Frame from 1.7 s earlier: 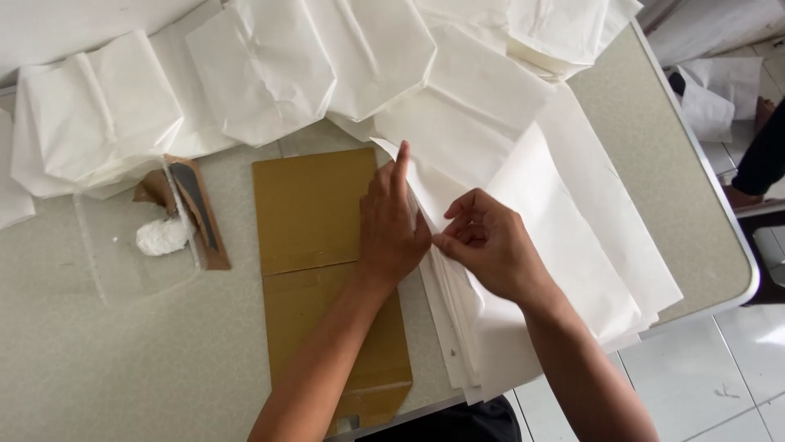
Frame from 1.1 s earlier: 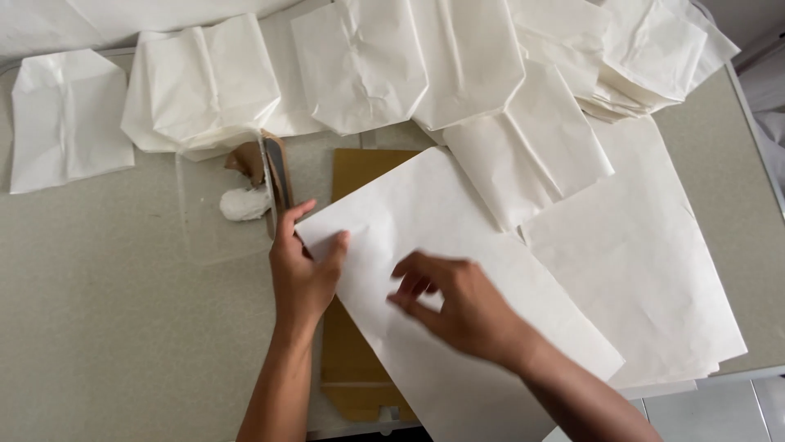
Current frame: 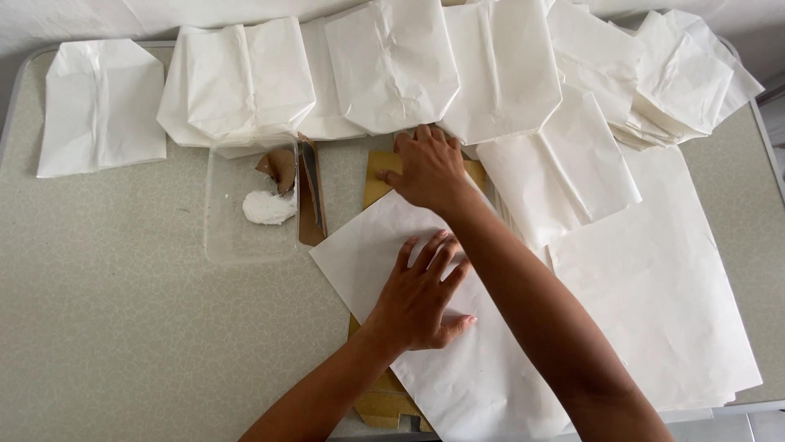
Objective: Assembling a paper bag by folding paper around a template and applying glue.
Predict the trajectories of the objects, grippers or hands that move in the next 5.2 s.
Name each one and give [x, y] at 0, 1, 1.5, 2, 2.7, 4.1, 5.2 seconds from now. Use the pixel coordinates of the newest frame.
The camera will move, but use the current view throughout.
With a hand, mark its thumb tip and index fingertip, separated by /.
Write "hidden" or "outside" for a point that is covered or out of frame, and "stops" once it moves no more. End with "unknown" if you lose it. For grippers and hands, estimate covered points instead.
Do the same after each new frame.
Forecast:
white paper sheet: [448, 313] [447, 308] [438, 277] [423, 273] [368, 303] [369, 298] [365, 312]
brown cardboard template: [392, 246] [417, 135] [493, 176] [573, 219] [441, 222] [434, 222] [435, 225]
white paper bag: [503, 70] [503, 70] [503, 70] [503, 70] [503, 70] [528, 97] [584, 103]
left hand: [469, 317]/[470, 260] [484, 369]/[475, 297] [460, 309]/[441, 251] [403, 264]/[392, 235] [375, 243]/[373, 252] [404, 237]/[386, 202] [406, 245]/[380, 200]
right hand: [384, 173]/[400, 152] [464, 22]/[498, 39] unknown

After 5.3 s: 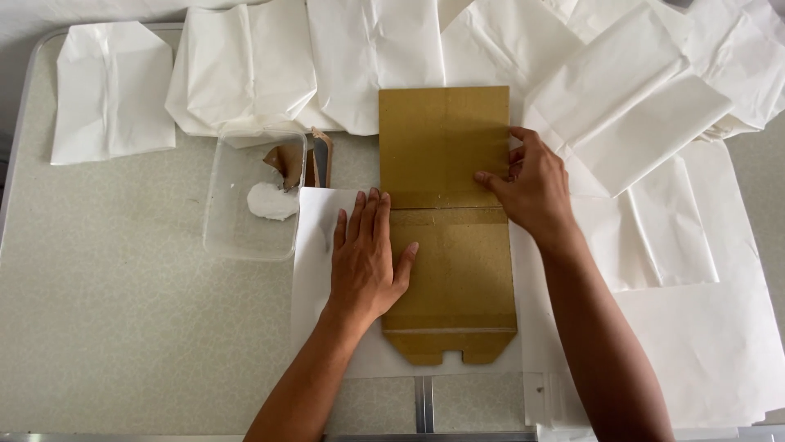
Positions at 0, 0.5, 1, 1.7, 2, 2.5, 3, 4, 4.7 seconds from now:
white paper sheet: [368, 313] [369, 310] [366, 311] [365, 314] [365, 313] [371, 319] [383, 329] [389, 334] [387, 336]
brown cardboard template: [446, 221] [454, 203] [452, 203] [450, 198] [449, 198] [444, 202] [438, 200] [433, 195] [431, 194]
left hand: [415, 246]/[387, 197] [402, 242]/[381, 206] [405, 244]/[363, 199] [399, 241]/[371, 199] [398, 238]/[372, 199] [395, 236]/[391, 204] [432, 307]/[393, 202] [430, 299]/[385, 200] [428, 295]/[383, 201]
right hand: [482, 181]/[518, 132] [495, 167]/[521, 129] [489, 167]/[517, 124] [491, 161]/[517, 118] [488, 161]/[517, 123] [529, 190]/[526, 163] [512, 195]/[518, 177] [517, 204]/[523, 169] [510, 199]/[514, 156]

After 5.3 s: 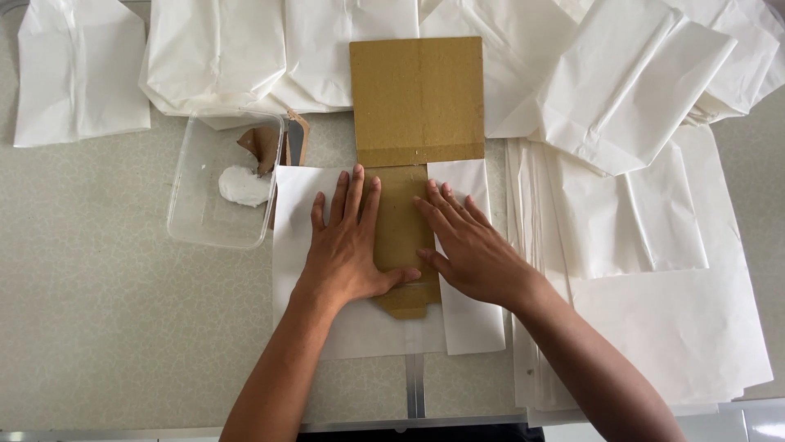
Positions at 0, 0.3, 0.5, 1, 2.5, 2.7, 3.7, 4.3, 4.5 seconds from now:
white paper sheet: [374, 313] [375, 319] [376, 318] [374, 316] [340, 253] [341, 250] [364, 275] stops
brown glue spreader: [259, 147] [259, 147] [259, 147] [259, 147] [228, 153] [228, 116] [443, 162] [442, 142] [441, 170]
left hand: [422, 283]/[376, 186] [428, 279]/[405, 191] [441, 272]/[444, 228] [442, 252]/[436, 229] [439, 246]/[428, 241] [438, 249]/[427, 244] [440, 249]/[433, 234] stops
right hand: [419, 255]/[416, 202] [436, 230]/[429, 186] [450, 211]/[445, 172] [428, 210]/[422, 170] [254, 150]/[256, 144] [259, 131]/[264, 124] [456, 179]/[462, 170] [449, 167]/[458, 157] [453, 179]/[460, 169]

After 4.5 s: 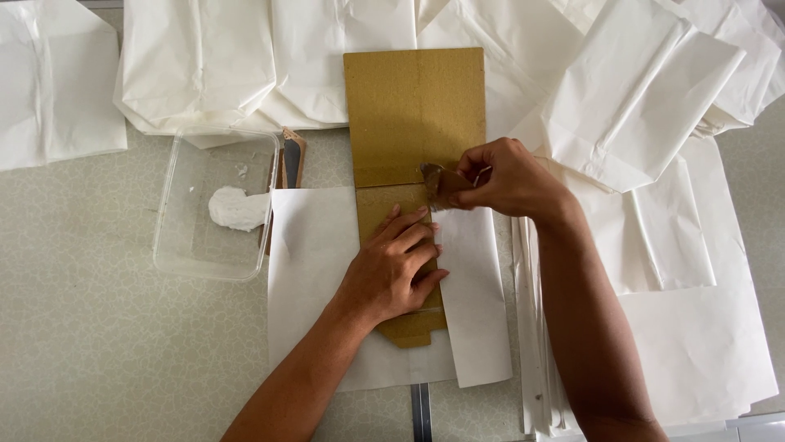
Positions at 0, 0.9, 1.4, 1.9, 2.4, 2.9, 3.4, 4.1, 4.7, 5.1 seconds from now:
brown glue spreader: [443, 185] [443, 179] [443, 209] [445, 173] [442, 199] [295, 187] [201, 198] [416, 183] [460, 208] [452, 211]
left hand: [445, 270]/[437, 255] [444, 268]/[437, 260] [445, 266]/[433, 269] [444, 264]/[432, 268] [444, 264]/[432, 267] [431, 265]/[412, 280] [438, 247]/[418, 264] [449, 267]/[439, 264] [446, 266]/[432, 270] [450, 271]/[433, 269]
right hand: [456, 195]/[463, 185] [459, 197]/[464, 188] [460, 216]/[463, 206] [457, 200]/[466, 186] [457, 209]/[463, 197] [320, 201]/[324, 188] [237, 198]/[217, 163] [420, 205]/[439, 177] [463, 227]/[481, 199] [457, 223]/[480, 203]

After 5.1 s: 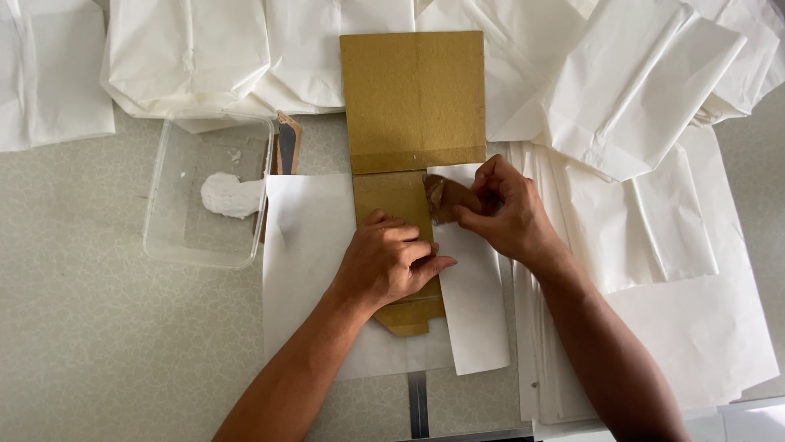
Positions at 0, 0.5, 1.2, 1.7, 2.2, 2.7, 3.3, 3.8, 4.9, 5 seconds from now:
brown glue spreader: [449, 199] [458, 182] [446, 195] [448, 195] [448, 190] [445, 228] [439, 222] [446, 229] [449, 194] [448, 183]
left hand: [447, 259]/[430, 257] [446, 257]/[430, 257] [455, 274]/[434, 264] [459, 314]/[423, 294] [460, 315]/[422, 295] [460, 312]/[422, 293] [466, 327]/[432, 296] [457, 319]/[419, 300] [449, 314]/[415, 301] [449, 315]/[415, 301]
right hand: [454, 212]/[478, 191] [464, 205]/[491, 185] [457, 208]/[488, 188] [454, 204]/[484, 185] [456, 210]/[486, 186] [459, 232]/[481, 210] [450, 234]/[473, 209] [457, 233]/[476, 210] [453, 203]/[490, 191] [451, 193]/[488, 181]

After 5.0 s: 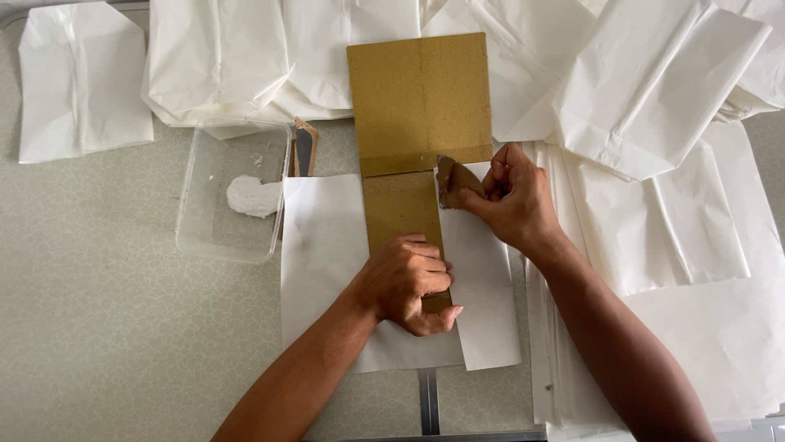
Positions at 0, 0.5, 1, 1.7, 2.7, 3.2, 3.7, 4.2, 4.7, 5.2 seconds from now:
brown glue spreader: [457, 183] [456, 184] [304, 158] [255, 153] [467, 221] [460, 246] [472, 246] [470, 274] [472, 235] [469, 261]
left hand: [456, 312]/[424, 298] [455, 311]/[422, 296] [459, 309]/[433, 295] [455, 302]/[432, 291] [420, 227]/[426, 194] [435, 221]/[433, 197] [440, 223]/[433, 196] [439, 223]/[433, 193] stops
right hand: [461, 193]/[498, 181] [462, 193]/[493, 175] [329, 167]/[333, 131] [288, 161]/[287, 132] [474, 235]/[484, 204] [461, 260]/[477, 230] [484, 259]/[488, 229] [477, 288]/[479, 251] [481, 249]/[495, 219] [475, 272]/[484, 240]

